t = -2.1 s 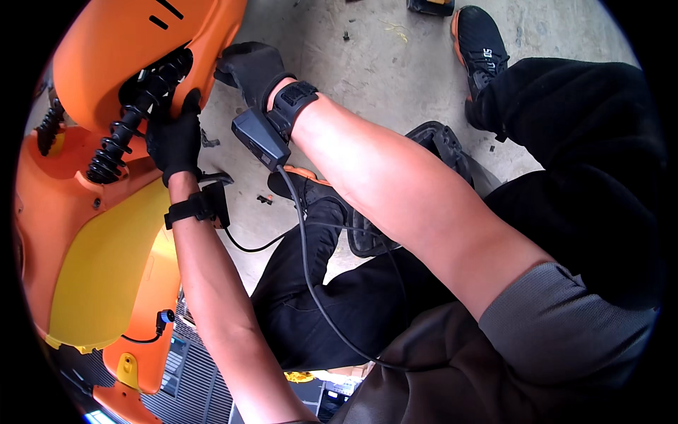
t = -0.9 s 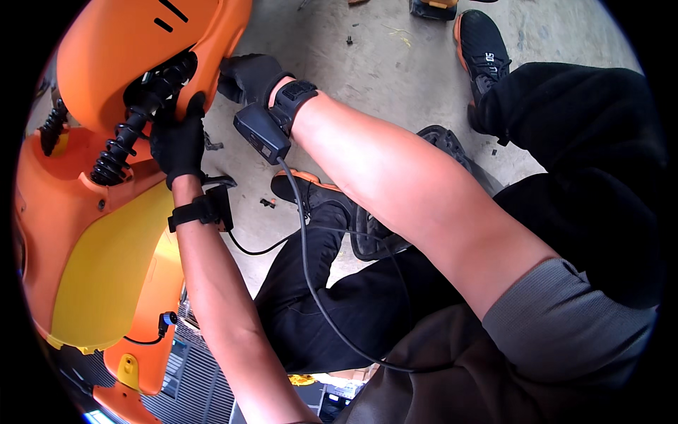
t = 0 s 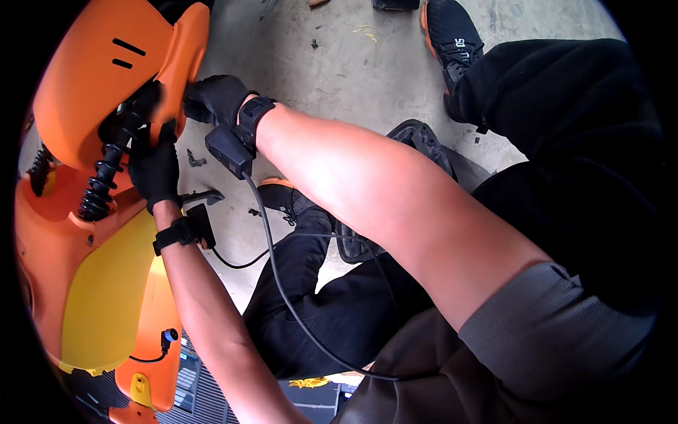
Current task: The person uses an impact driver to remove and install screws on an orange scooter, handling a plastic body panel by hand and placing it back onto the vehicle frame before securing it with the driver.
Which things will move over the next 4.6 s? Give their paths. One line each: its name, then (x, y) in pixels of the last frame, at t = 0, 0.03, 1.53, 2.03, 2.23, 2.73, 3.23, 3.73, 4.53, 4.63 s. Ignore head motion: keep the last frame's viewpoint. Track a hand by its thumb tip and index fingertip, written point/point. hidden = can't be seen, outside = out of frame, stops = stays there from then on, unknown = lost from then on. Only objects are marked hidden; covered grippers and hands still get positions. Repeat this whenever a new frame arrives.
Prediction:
yellow DeWalt impact driver: (395, 4) (395, 4) outside (289, 134) (289, 154) (263, 155) (263, 152) (263, 149) (261, 143) (259, 144)
left hand: (170, 121)/(149, 126) (170, 122)/(148, 126) (169, 125)/(144, 127) (169, 121)/(143, 118) (171, 120)/(145, 117) (172, 120)/(146, 119) (173, 118)/(152, 124) (175, 119)/(153, 121) (179, 117)/(156, 114) (180, 116)/(156, 111)
right hand: (186, 87)/(186, 91) (186, 87)/(186, 92) outside (271, 88)/(264, 93) (273, 121)/(268, 116) (249, 125)/(239, 126) (247, 120)/(234, 121) (247, 119)/(235, 116) (241, 130)/(229, 120) (239, 133)/(229, 124)

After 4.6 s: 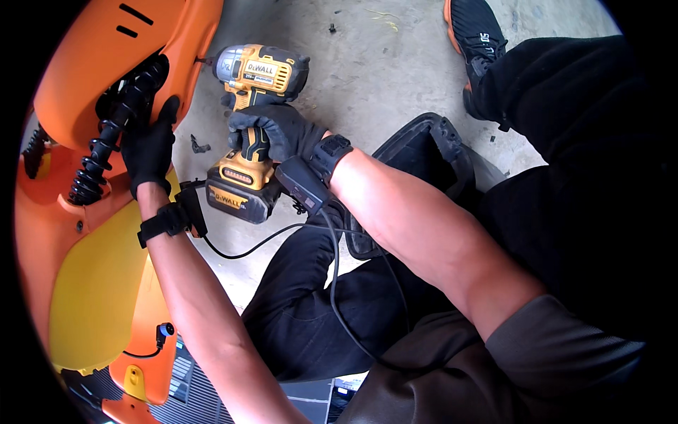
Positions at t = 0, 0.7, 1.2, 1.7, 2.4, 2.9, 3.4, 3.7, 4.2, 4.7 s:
yellow DeWalt impact driver: (254, 125) (262, 114) (254, 107) (263, 74) (260, 79) (258, 80) (257, 71) (261, 68) stops
long orange plastic side panel: (192, 45) (189, 46) (174, 35) (178, 25) (179, 25) (181, 22) (182, 21) stops
left hand: (176, 99)/(154, 95) (176, 92)/(153, 75) (166, 87)/(142, 80) (162, 78)/(137, 86) (162, 78)/(136, 85) (165, 75)/(135, 80) (165, 77)/(136, 79) (167, 70)/(136, 76) stops
right hand: (235, 115)/(227, 106) (241, 112)/(237, 101) (238, 91)/(235, 91) (246, 51)/(232, 50) (243, 60)/(232, 59) (244, 56)/(229, 57) (236, 69)/(228, 68) (243, 85)/(241, 73) (244, 82)/(242, 67) (244, 75)/(235, 66)

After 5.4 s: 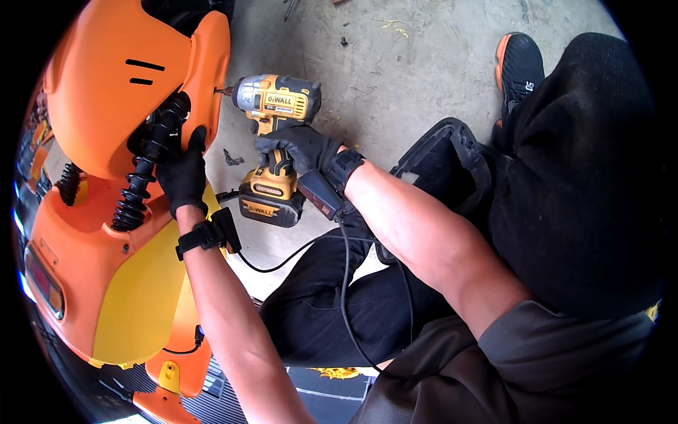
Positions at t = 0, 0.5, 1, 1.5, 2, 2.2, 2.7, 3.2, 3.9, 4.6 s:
yellow DeWalt impact driver: (275, 140) (271, 146) (267, 153) (266, 152) (274, 146) (285, 144) (303, 127) (317, 112) (306, 86) (285, 148)
long orange plastic side panel: (208, 78) (207, 79) (207, 78) (207, 77) (208, 79) (207, 78) (204, 81) (197, 91) (206, 154) (206, 154)
left hand: (199, 132)/(176, 135) (199, 132)/(175, 135) (199, 132)/(171, 132) (200, 132)/(174, 136) (199, 132)/(180, 138) (198, 130)/(181, 138) (195, 134)/(182, 141) (194, 144)/(173, 137) (286, 175)/(276, 166) (307, 146)/(306, 139)
right hand: (258, 140)/(251, 133) (255, 147)/(248, 136) (250, 151)/(243, 139) (251, 149)/(246, 141) (258, 147)/(250, 136) (272, 145)/(265, 136) (287, 127)/(280, 112) (308, 107)/(302, 103) (302, 98)/(279, 87) (320, 156)/(267, 138)

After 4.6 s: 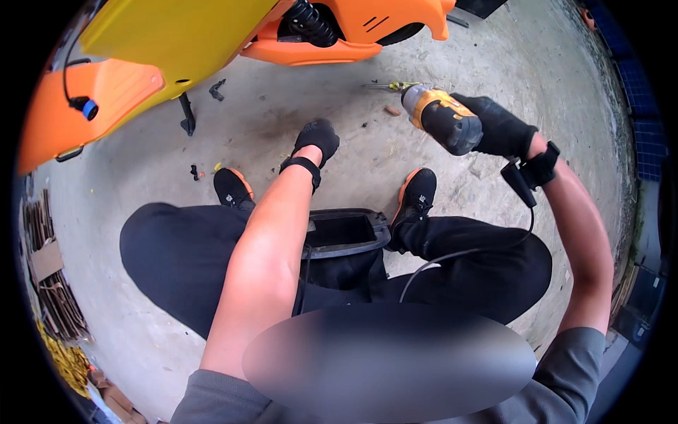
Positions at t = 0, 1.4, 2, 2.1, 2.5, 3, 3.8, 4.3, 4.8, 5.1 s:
yellow DeWalt impact driver: (445, 119) (345, 150) (335, 149) (335, 149) (332, 156) (334, 153) (324, 156) (320, 136) (312, 117) (316, 115)
left hand: (335, 137)/(331, 134) (298, 89)/(304, 88) (284, 102)/(293, 104) (285, 103)/(294, 105) (286, 101)/(298, 105) (285, 100)/(297, 105) (294, 97)/(302, 103) (288, 80)/(299, 84) (281, 69)/(293, 73) (282, 68)/(294, 73)
right hand: (458, 135)/(444, 109) (358, 149)/(347, 128) (337, 149)/(327, 132) (336, 150)/(327, 134) (333, 167)/(322, 142) (334, 163)/(322, 140) (327, 166)/(320, 144) (325, 138)/(316, 113) (322, 117)/(315, 103) (327, 111)/(317, 102)

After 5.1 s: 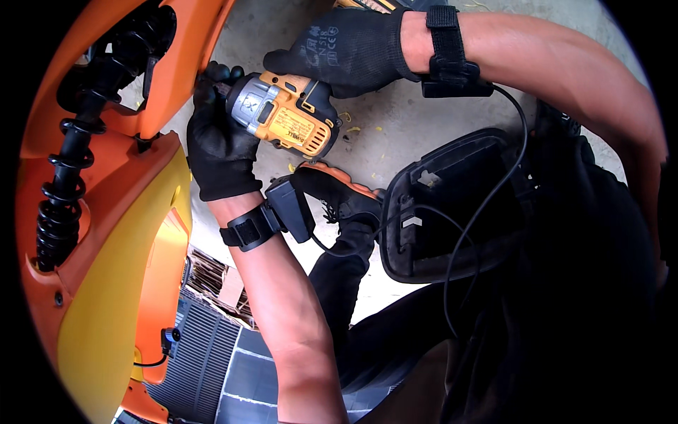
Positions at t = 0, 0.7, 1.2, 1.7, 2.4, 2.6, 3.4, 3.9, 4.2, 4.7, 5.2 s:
long orange plastic side panel: (184, 53) (184, 53) (184, 53) (184, 53) (184, 53) (184, 53) (184, 53) (184, 53) (184, 53) (191, 51) (206, 23)
left hand: (199, 88)/(214, 72) (194, 83)/(215, 73) (196, 85)/(214, 74) (262, 122)/(280, 105) (290, 105)/(295, 104) (289, 101)/(297, 99) (287, 102)/(290, 98) (290, 99)/(294, 95) (240, 119)/(263, 101) (141, 110)/(171, 71) (141, 109)/(163, 68)
right hand: (307, 69)/(283, 66) (312, 78)/(281, 63) (324, 81)/(277, 69) (315, 85)/(274, 70) (314, 85)/(277, 67) (315, 80)/(278, 65) (313, 76)/(282, 65) (315, 72)/(286, 61) (316, 75)/(285, 64) (317, 64)/(283, 55) (311, 69)/(283, 59)

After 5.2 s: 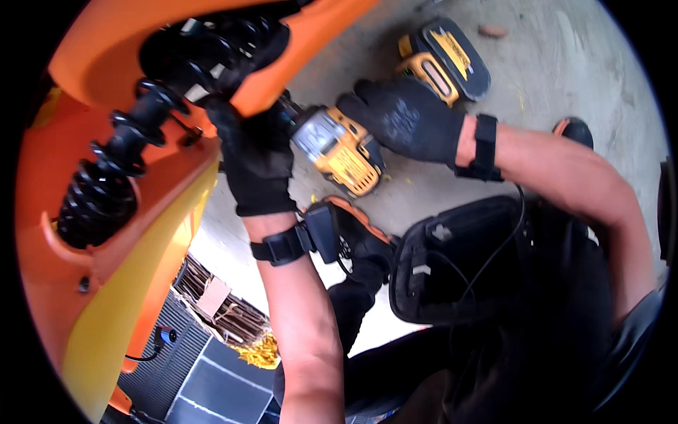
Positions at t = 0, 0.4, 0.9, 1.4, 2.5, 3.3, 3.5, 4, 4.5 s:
yellow DeWalt impact driver: (366, 125) (362, 127) (373, 120) (377, 118) (385, 129) (386, 118) (391, 124) stops
long orange plastic side panel: (302, 45) (293, 56) (309, 42) (304, 49) (301, 71) (285, 68) (286, 70) (292, 56) (301, 53)
left hand: (212, 104)/(235, 69) (208, 101)/(237, 68) (239, 112)/(265, 90) (231, 118)/(245, 83) (211, 130)/(224, 96) (222, 105)/(222, 88) (222, 129)/(231, 103) (210, 141)/(232, 98) (206, 146)/(224, 101)
right hand: (372, 117)/(351, 101) (373, 115)/(346, 98) (379, 121)/(354, 105) (381, 119)/(355, 102) (389, 136)/(358, 115) (387, 127)/(357, 108) stops

